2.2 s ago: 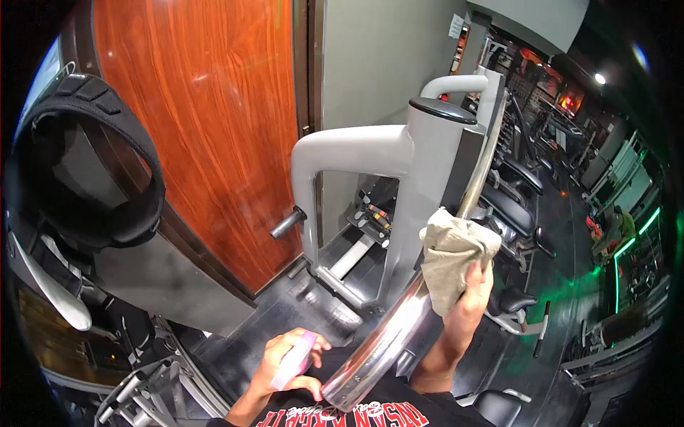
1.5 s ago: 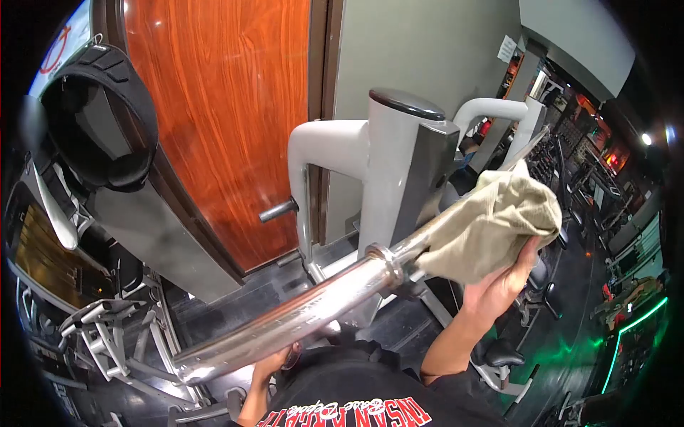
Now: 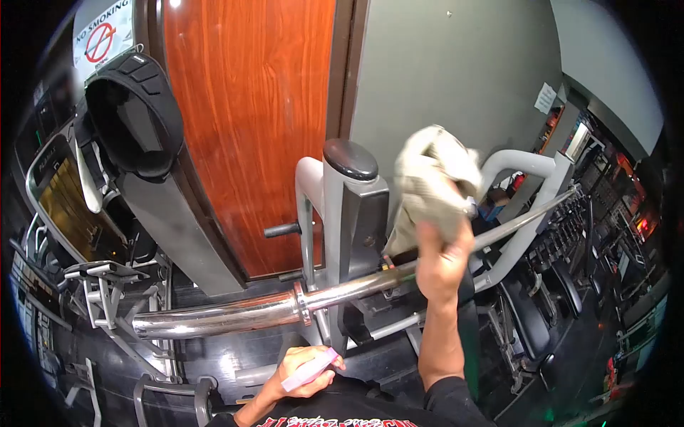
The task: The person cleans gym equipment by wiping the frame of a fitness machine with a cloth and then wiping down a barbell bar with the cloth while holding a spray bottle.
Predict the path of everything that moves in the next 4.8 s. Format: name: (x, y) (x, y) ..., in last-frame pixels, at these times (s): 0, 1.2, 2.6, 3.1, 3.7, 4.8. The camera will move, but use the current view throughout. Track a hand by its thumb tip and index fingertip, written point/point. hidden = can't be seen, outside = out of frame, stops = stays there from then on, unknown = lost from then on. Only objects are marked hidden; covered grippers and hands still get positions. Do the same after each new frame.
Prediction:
beige cleaning cloth: (433, 184) (374, 172) (364, 307) (324, 283) (344, 335) (322, 303)
pink spray bottle: (310, 369) (294, 385) (282, 408) (276, 411) stops
left hand: (332, 373)/(337, 363) (317, 383)/(316, 374) (307, 404)/(303, 395) (300, 406)/(296, 398) (294, 404)/(288, 394) (299, 404)/(294, 394)
right hand: (420, 219)/(425, 188) (401, 212)/(385, 180) (380, 327)/(375, 305) (327, 319)/(323, 292) (370, 330)/(365, 313) (330, 345)/(326, 329)

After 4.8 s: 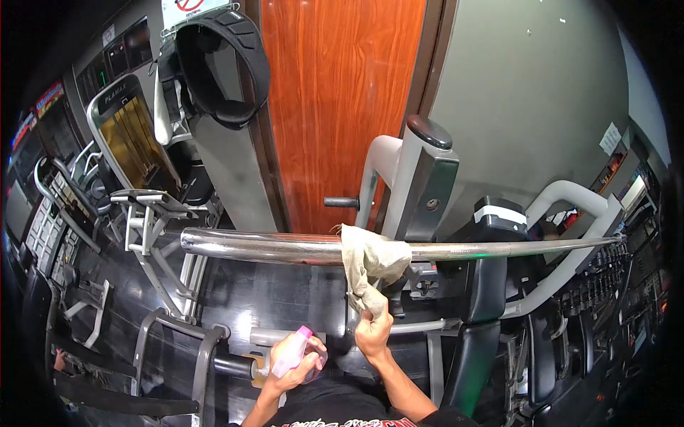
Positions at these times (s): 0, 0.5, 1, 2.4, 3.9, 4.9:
beige cleaning cloth: (370, 265) (424, 333) (376, 245) (377, 259) (432, 280) (452, 250)
pink spray bottle: (292, 353) (293, 355) (296, 350) (303, 340) (339, 344) (388, 351)
left hand: (317, 355)/(316, 343) (318, 358)/(318, 347) (321, 354)/(320, 342) (328, 344)/(327, 333) (361, 352)/(365, 342) (407, 361)/(412, 349)
right hand: (364, 309)/(366, 291) (428, 360)/(446, 338) (369, 275)/(362, 240) (366, 292)/(363, 257) (429, 299)/(446, 268) (455, 266)/(456, 239)

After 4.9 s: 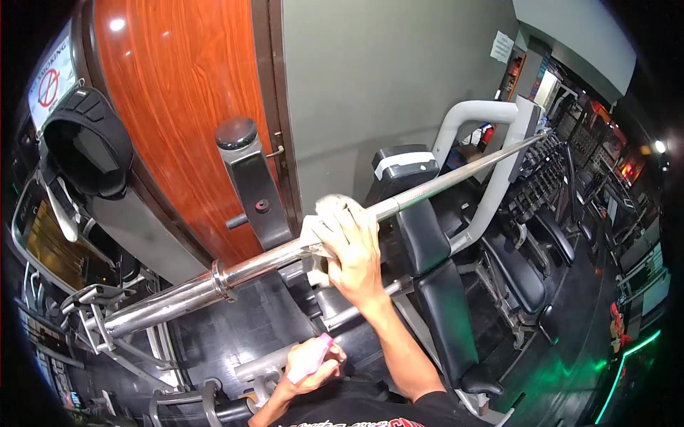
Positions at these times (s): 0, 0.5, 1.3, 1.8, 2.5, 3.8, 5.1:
beige cleaning cloth: (321, 237) (389, 234) (411, 257) (459, 246) (496, 222) (470, 199) (480, 193)
pink spray bottle: (310, 359) (321, 334) (351, 287) (394, 255) (443, 221) (452, 206) (450, 217)
left hand: (335, 361)/(334, 348) (347, 340)/(349, 329) (372, 295)/(376, 282) (415, 264)/(417, 252) (457, 230)/(455, 206) (469, 220)/(465, 206) (468, 232)/(466, 220)
right hand: (335, 250)/(317, 225) (388, 239)/(387, 227) (449, 249)/(440, 235) (484, 242)/(481, 232) (502, 220)/(504, 213) (476, 216)/(474, 192) (494, 197)/(497, 187)

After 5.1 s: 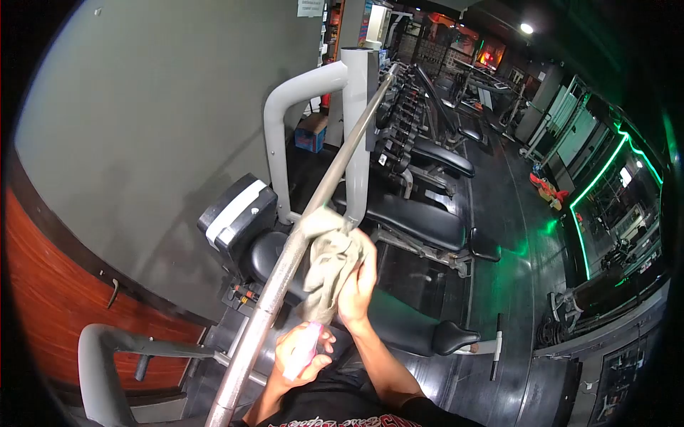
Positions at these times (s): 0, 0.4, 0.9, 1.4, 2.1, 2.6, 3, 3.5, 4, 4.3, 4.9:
beige cleaning cloth: (329, 262) (280, 235) (334, 253) (305, 252) (308, 217) (300, 241) (315, 209) (291, 215) (304, 264) (274, 246) (326, 232)
pink spray bottle: (302, 350) (298, 354) (295, 350) (294, 336) (300, 342) (296, 339) (297, 340) (307, 354) (306, 353) (305, 357) (310, 368)
left hand: (337, 357)/(326, 335) (331, 357)/(320, 338) (330, 354)/(320, 335) (322, 337)/(314, 319) (330, 343)/(322, 326) (326, 340)/(316, 320) (328, 341)/(318, 322) (339, 356)/(328, 336) (338, 355)/(327, 337) (338, 359)/(327, 339) (341, 369)/(331, 349)
right hand: (353, 255)/(352, 236) (295, 263)/(290, 247) (360, 251)/(356, 234) (322, 268)/(317, 260) (323, 226)/(313, 211) (323, 256)/(310, 243) (327, 220)/(326, 210) (307, 206)/(299, 191) (298, 233)/(282, 225) (297, 239)/(278, 233) (312, 251)/(330, 235)

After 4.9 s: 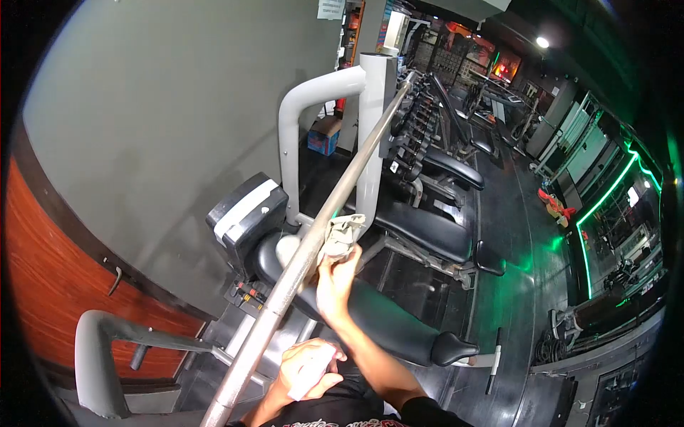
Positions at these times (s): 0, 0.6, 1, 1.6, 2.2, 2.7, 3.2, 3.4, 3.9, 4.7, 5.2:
beige cleaning cloth: (338, 237) (319, 259) (321, 270) (287, 234) (343, 279) (275, 268) (301, 229) (281, 265) (304, 218) (315, 207) (370, 182)
pink spray bottle: (313, 371) (305, 363) (303, 359) (308, 356) (321, 364) (324, 365) (322, 364) (318, 358) (317, 357) (316, 359) (313, 352)
left hand: (344, 374)/(336, 353) (335, 367)/(329, 344) (335, 367)/(325, 337) (339, 363)/(332, 340) (344, 375)/(345, 350) (347, 375)/(346, 353) (346, 375)/(344, 358) (343, 372)/(343, 353) (345, 371)/(345, 350) (342, 372)/(345, 352) (339, 366)/(342, 348)
right hand: (323, 254)/(342, 240) (323, 247)/(309, 237) (332, 250)/(317, 250) (307, 241)/(281, 243) (353, 281)/(348, 262) (304, 272)/(288, 263) (324, 244)/(313, 231) (307, 284)/(290, 272) (325, 220)/(311, 204) (319, 229)/(320, 201) (381, 191)/(410, 171)

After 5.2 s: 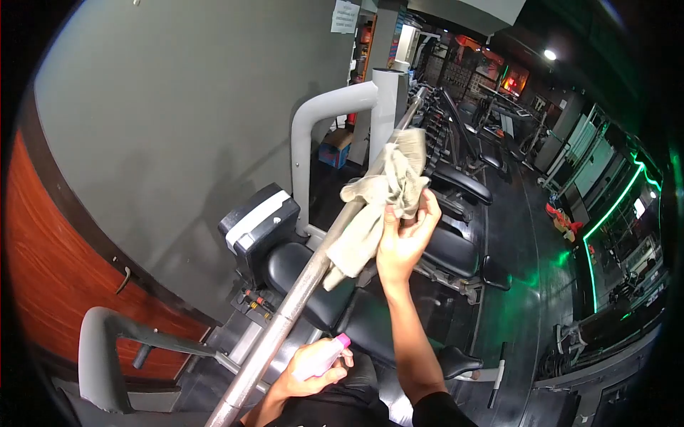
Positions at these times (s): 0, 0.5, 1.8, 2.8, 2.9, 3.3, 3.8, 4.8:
beige cleaning cloth: (383, 197) (341, 220) (358, 252) (339, 207) (330, 230) (379, 227) (348, 215) (367, 256)
pink spray bottle: (322, 358) (320, 357) (338, 325) (328, 328) (326, 328) (333, 331) (338, 328) (340, 327)
left hand: (346, 372)/(350, 354) (343, 372)/(347, 351) (367, 329)/(362, 308) (356, 324)/(348, 314) (353, 327)/(344, 316) (362, 330)/(352, 317) (366, 328)/(359, 316) (367, 327)/(358, 318)
right hand: (393, 206)/(420, 188) (354, 244)/(348, 212) (373, 266)/(367, 247) (366, 213)/(349, 206) (352, 226)/(328, 228) (390, 226)/(396, 210) (357, 244)/(349, 233) (384, 267)/(379, 247)

